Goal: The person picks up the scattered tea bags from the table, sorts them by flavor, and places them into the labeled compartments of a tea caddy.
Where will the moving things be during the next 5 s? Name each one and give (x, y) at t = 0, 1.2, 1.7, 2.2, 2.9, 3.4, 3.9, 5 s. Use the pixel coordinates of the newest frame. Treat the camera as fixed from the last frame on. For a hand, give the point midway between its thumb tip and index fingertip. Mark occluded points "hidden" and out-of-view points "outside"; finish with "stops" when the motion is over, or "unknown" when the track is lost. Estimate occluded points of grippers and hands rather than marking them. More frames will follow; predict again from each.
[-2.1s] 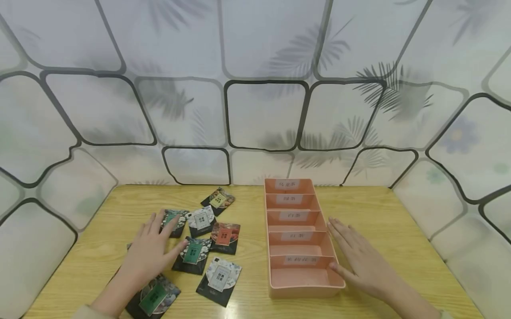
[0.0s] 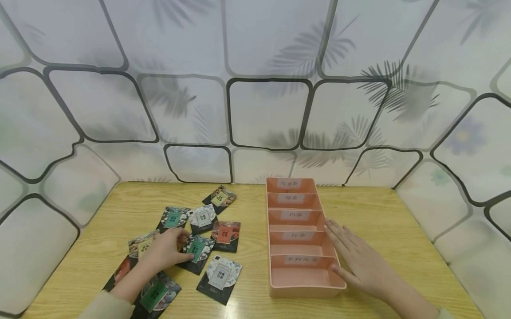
dark green tea bag: (195, 253) (190, 245) (207, 233) (237, 232) (286, 245) (295, 254) (298, 261) (297, 265)
left hand: (193, 246) (187, 232) (199, 223) (229, 221) (273, 238) (282, 246) (287, 257) (288, 257)

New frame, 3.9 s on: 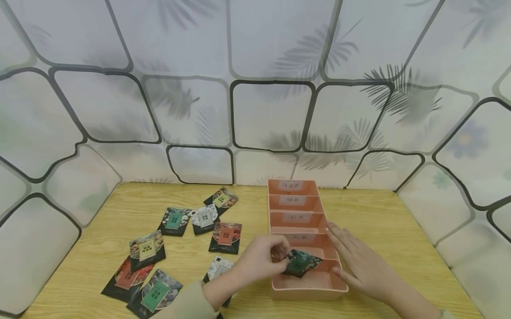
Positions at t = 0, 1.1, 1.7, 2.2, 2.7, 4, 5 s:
left hand: (289, 258) (290, 259) (289, 254) (273, 230) (230, 200) (174, 201) (173, 212)

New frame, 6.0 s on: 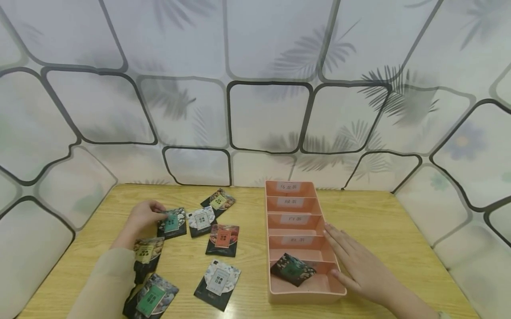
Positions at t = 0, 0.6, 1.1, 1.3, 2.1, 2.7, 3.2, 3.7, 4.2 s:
dark green tea bag: (172, 223) (163, 208) (171, 194) (182, 191) (237, 210) (276, 241) (297, 263) (294, 265) (292, 274)
left hand: (167, 213) (155, 199) (163, 184) (173, 181) (228, 197) (266, 225) (288, 245) (288, 250) (287, 257)

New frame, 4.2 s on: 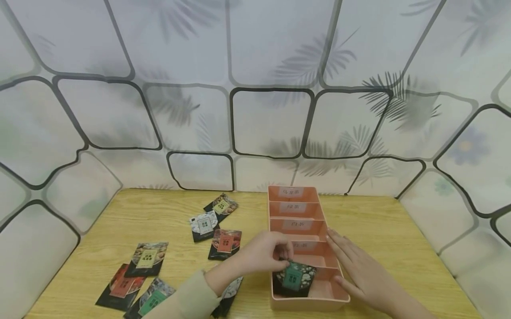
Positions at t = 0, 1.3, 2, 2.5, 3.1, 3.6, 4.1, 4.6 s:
left hand: (289, 262) (278, 241) (239, 225) (233, 228) (234, 234) (235, 236) (234, 236) (232, 228)

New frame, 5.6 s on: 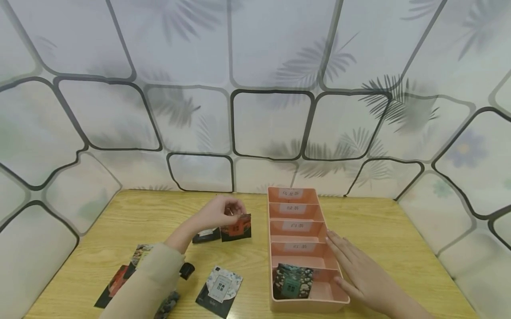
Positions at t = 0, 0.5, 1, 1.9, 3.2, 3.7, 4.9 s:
red tea bag: (236, 228) (253, 222) (274, 226) (291, 237) (286, 250) stops
left hand: (242, 216) (258, 210) (280, 216) (299, 223) (293, 240) (289, 229) (242, 215)

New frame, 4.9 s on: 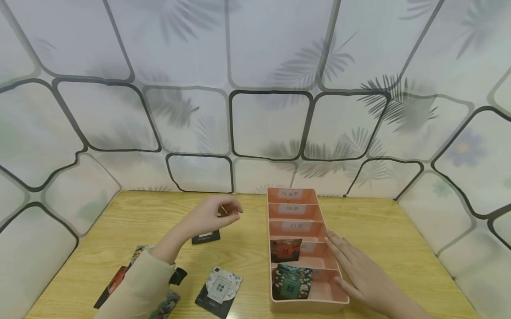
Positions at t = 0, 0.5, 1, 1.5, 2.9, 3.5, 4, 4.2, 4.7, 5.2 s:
red tea bag: (114, 284) (114, 284) (114, 284) (114, 284) (114, 284) (122, 288) (121, 287) (120, 290) (116, 295) (112, 294)
left hand: (241, 215) (212, 214) (177, 216) (147, 225) (126, 269) (127, 276) (127, 278) (125, 280) (120, 280) (116, 280)

